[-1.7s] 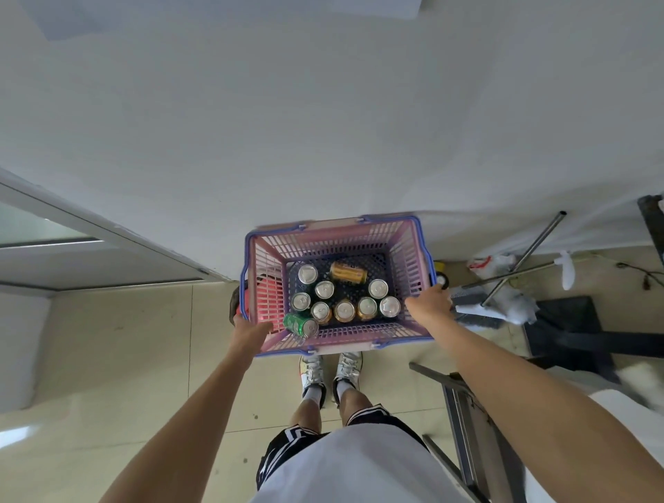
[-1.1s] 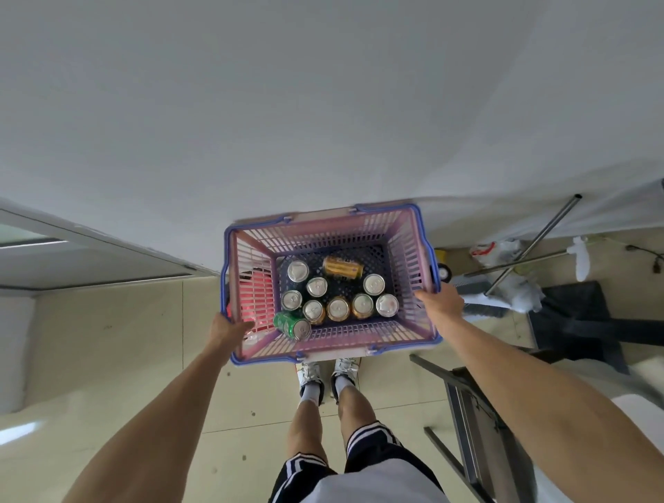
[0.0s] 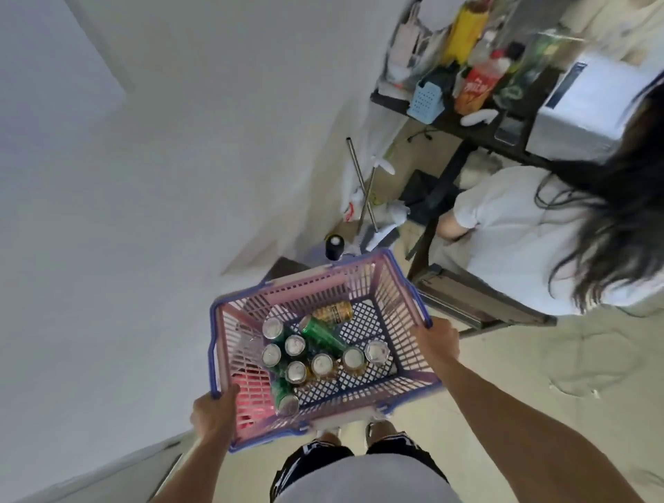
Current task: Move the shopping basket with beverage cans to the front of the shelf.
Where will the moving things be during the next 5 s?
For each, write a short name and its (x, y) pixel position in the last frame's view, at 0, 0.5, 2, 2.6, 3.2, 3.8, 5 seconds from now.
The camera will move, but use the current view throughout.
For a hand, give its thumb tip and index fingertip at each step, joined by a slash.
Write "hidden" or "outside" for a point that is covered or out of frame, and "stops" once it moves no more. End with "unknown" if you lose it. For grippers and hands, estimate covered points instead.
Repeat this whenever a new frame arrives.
pink and blue shopping basket: (322, 347) (396, 399) outside outside outside outside outside
tall green Sprite can: (277, 331) (354, 344) outside outside outside outside outside
tall green Sprite can: (323, 335) (408, 395) outside outside outside outside outside
tall green Sprite can: (283, 394) (327, 417) outside outside outside outside outside
tall green Sprite can: (377, 353) (459, 450) outside outside outside outside outside
gold beverage can: (298, 372) (359, 406) outside outside outside outside outside
gold beverage can: (354, 360) (428, 440) outside outside outside outside outside
gold beverage can: (323, 365) (384, 416) outside outside outside outside outside
green Tsingtao beer can: (296, 346) (361, 377) outside outside outside outside outside
left hand: (236, 387)/(235, 405) (302, 384)/(293, 401) outside outside outside outside outside
right hand: (415, 332)/(417, 338) (503, 452)/(500, 459) outside outside outside outside outside

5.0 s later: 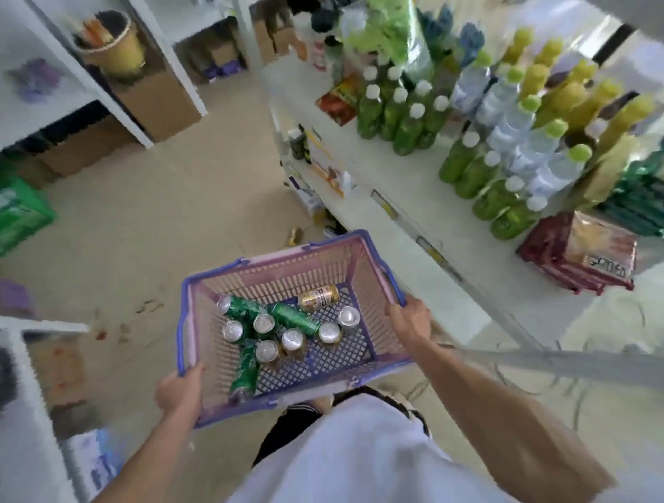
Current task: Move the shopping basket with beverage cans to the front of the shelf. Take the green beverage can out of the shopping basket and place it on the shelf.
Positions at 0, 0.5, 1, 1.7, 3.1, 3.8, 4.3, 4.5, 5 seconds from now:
pink and blue shopping basket: (293, 327) (326, 293) (339, 317) (351, 329) (379, 307) stops
tall green Sprite can: (241, 308) (297, 245) (332, 263) (347, 297) (374, 279) stops
tall green Sprite can: (295, 318) (331, 288) (341, 320) (346, 334) (383, 303) stops
tall green Sprite can: (245, 373) (266, 302) (283, 294) (313, 315) (350, 293) stops
tall green Sprite can: (349, 318) (367, 296) (364, 341) (363, 345) (397, 319) stops
gold beverage can: (268, 353) (293, 299) (306, 309) (324, 325) (360, 299) stops
gold beverage can: (329, 334) (350, 320) (339, 355) (345, 356) (382, 326) stops
gold beverage can: (294, 341) (318, 303) (323, 324) (335, 335) (372, 305) stops
green Tsingtao beer can: (265, 325) (304, 276) (326, 295) (337, 317) (372, 290) stops
left hand: (204, 360)/(199, 379) (243, 273)/(230, 286) (283, 265)/(269, 268) (311, 294)/(305, 296) (344, 278)/(338, 273) (349, 317)/(347, 311) (352, 312)/(347, 309) (352, 301)/(349, 299) (371, 279)/(370, 280)
right hand: (389, 308)/(392, 312) (418, 338)/(416, 339) (388, 406)/(385, 411) (376, 385)/(374, 391) (407, 353)/(417, 361) (362, 327)/(366, 334) (363, 330)/(366, 335) (364, 324)/(367, 326) (386, 301)/(391, 303)

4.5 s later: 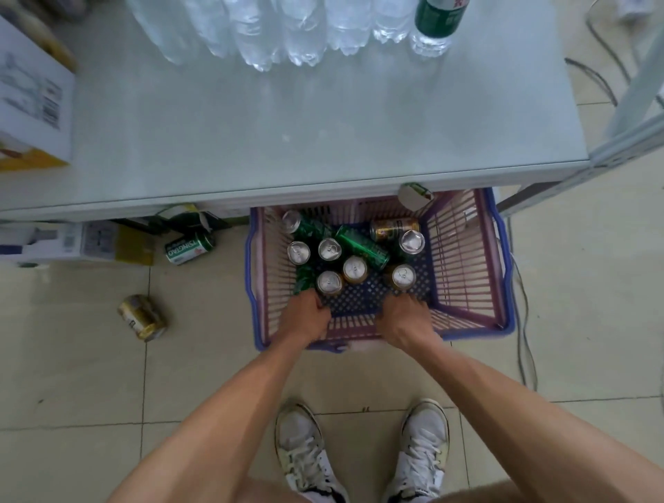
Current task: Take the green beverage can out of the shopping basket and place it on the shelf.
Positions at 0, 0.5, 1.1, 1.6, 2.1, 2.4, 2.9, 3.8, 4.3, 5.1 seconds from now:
tall green Sprite can: (306, 226) (306, 226) (324, 233) (318, 238) (319, 252) (316, 269) (273, 139) (290, 94) (278, 59) (271, 50)
tall green Sprite can: (362, 247) (362, 247) (356, 246) (354, 241) (374, 244) (378, 209) (387, 103) (346, 82) (331, 52) (322, 31)
left hand: (325, 307)/(319, 308) (310, 241)/(310, 243) (304, 232)/(310, 211) (312, 247)/(315, 232) (318, 256)/(315, 219) (320, 261)/(322, 210) (260, 98)/(236, 61) (318, 135)/(291, 96) (304, 104)/(277, 68) (339, 265)/(322, 274)
right hand: (382, 315)/(388, 309) (366, 242)/(371, 236) (372, 276)/(379, 267) (373, 266)/(379, 230) (395, 278)/(386, 232) (394, 257)/(382, 206) (360, 172)/(378, 120) (328, 144)/(347, 101) (334, 114)/(332, 69) (364, 211)/(364, 217)

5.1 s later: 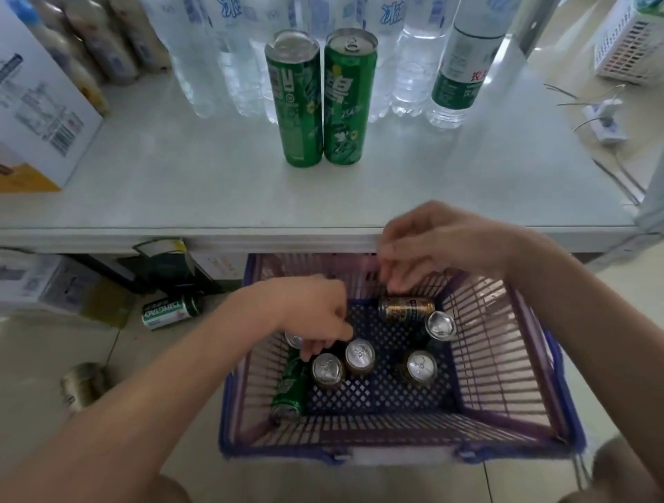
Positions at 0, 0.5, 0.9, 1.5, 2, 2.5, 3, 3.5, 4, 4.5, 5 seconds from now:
tall green Sprite can: (292, 387) (292, 387) (304, 357) (305, 361) (304, 360) (330, 256) (349, 136) (407, 127) (410, 126) (401, 100) (391, 148)
tall green Sprite can: (436, 329) (436, 329) (440, 339) (421, 322) (415, 323) (485, 201) (505, 75) (520, 85) (477, 82) (481, 49) (481, 49)
left hand: (346, 331)/(323, 341) (321, 407)/(306, 384) (310, 409)/(307, 381) (315, 378)/(302, 354) (320, 361)/(308, 339) (325, 282)/(342, 212) (361, 177)/(349, 107) (423, 162)/(400, 111) (426, 173)/(407, 137) (417, 139)/(400, 123) (380, 128)/(379, 106)
right hand: (383, 258)/(381, 268) (434, 321)/(431, 309) (422, 341)/(427, 317) (408, 309)/(418, 306) (433, 306)/(422, 318) (512, 248)/(433, 219) (502, 136)/(509, 126) (482, 118)/(512, 96) (424, 166)/(442, 129) (449, 151)/(489, 113) (395, 163)/(410, 93)

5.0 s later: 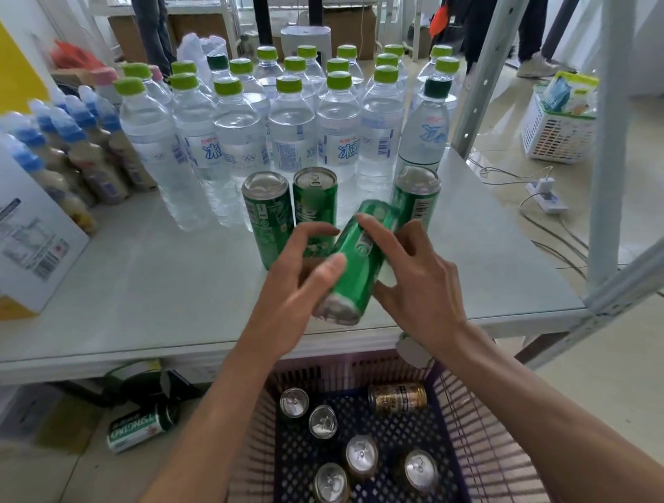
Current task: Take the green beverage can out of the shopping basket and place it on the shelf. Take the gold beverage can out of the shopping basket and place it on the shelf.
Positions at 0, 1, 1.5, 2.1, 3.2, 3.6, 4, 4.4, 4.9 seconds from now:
tall green Sprite can: (356, 262) (363, 219) (359, 213) stops
tall green Sprite can: (415, 199) (410, 216) (401, 212) (399, 206) stops
gold beverage can: (331, 484) (331, 484) (331, 484) (331, 484) (337, 483) (322, 453) (304, 408) (335, 294) (442, 244)
gold beverage can: (418, 471) (418, 471) (418, 471) (418, 471) (403, 472) (413, 443) (454, 388) (510, 268) (496, 238)
left hand: (343, 255)/(341, 233) (367, 278)/(372, 265) (343, 279)/(345, 286) (329, 306)/(328, 313) outside/(324, 442) (334, 488)/(313, 432) (307, 435)/(300, 387) (351, 309)/(334, 276) (478, 251)/(432, 232)
right hand: (362, 273)/(367, 217) (394, 262)/(418, 241) (387, 255)/(405, 233) (397, 274)/(406, 266) outside/(400, 461) (417, 472)/(408, 423) (464, 392)/(448, 352) (515, 255)/(520, 227) (477, 234)/(491, 203)

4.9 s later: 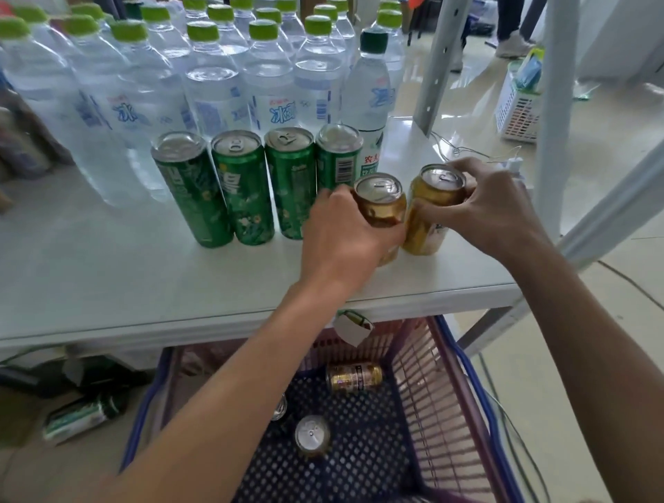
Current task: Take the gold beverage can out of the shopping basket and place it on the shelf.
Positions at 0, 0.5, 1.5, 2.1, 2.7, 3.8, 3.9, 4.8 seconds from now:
gold beverage can: (379, 216) (381, 199) (379, 190) stops
gold beverage can: (433, 208) (432, 200) (427, 190) stops
gold beverage can: (312, 437) (312, 437) (312, 437) (312, 437) (310, 429) (306, 409) (299, 383) (254, 233)
green Tsingtao beer can: (272, 406) (272, 406) (272, 406) (272, 406) (276, 412) (159, 408) (158, 378) (170, 239)
left hand: (413, 222)/(370, 203) (394, 236)/(364, 233) (277, 406)/(285, 384) (262, 431)/(276, 376) (270, 441)/(283, 393) (152, 434)/(181, 370) (149, 400)/(174, 340) (201, 253)/(176, 201)
right hand: (415, 205)/(432, 172) (410, 243)/(423, 211) (400, 413)/(395, 407) (337, 477)/(315, 408) (320, 458)/(311, 423) (301, 427)/(300, 382) (299, 398)/(301, 361) (239, 250)/(265, 219)

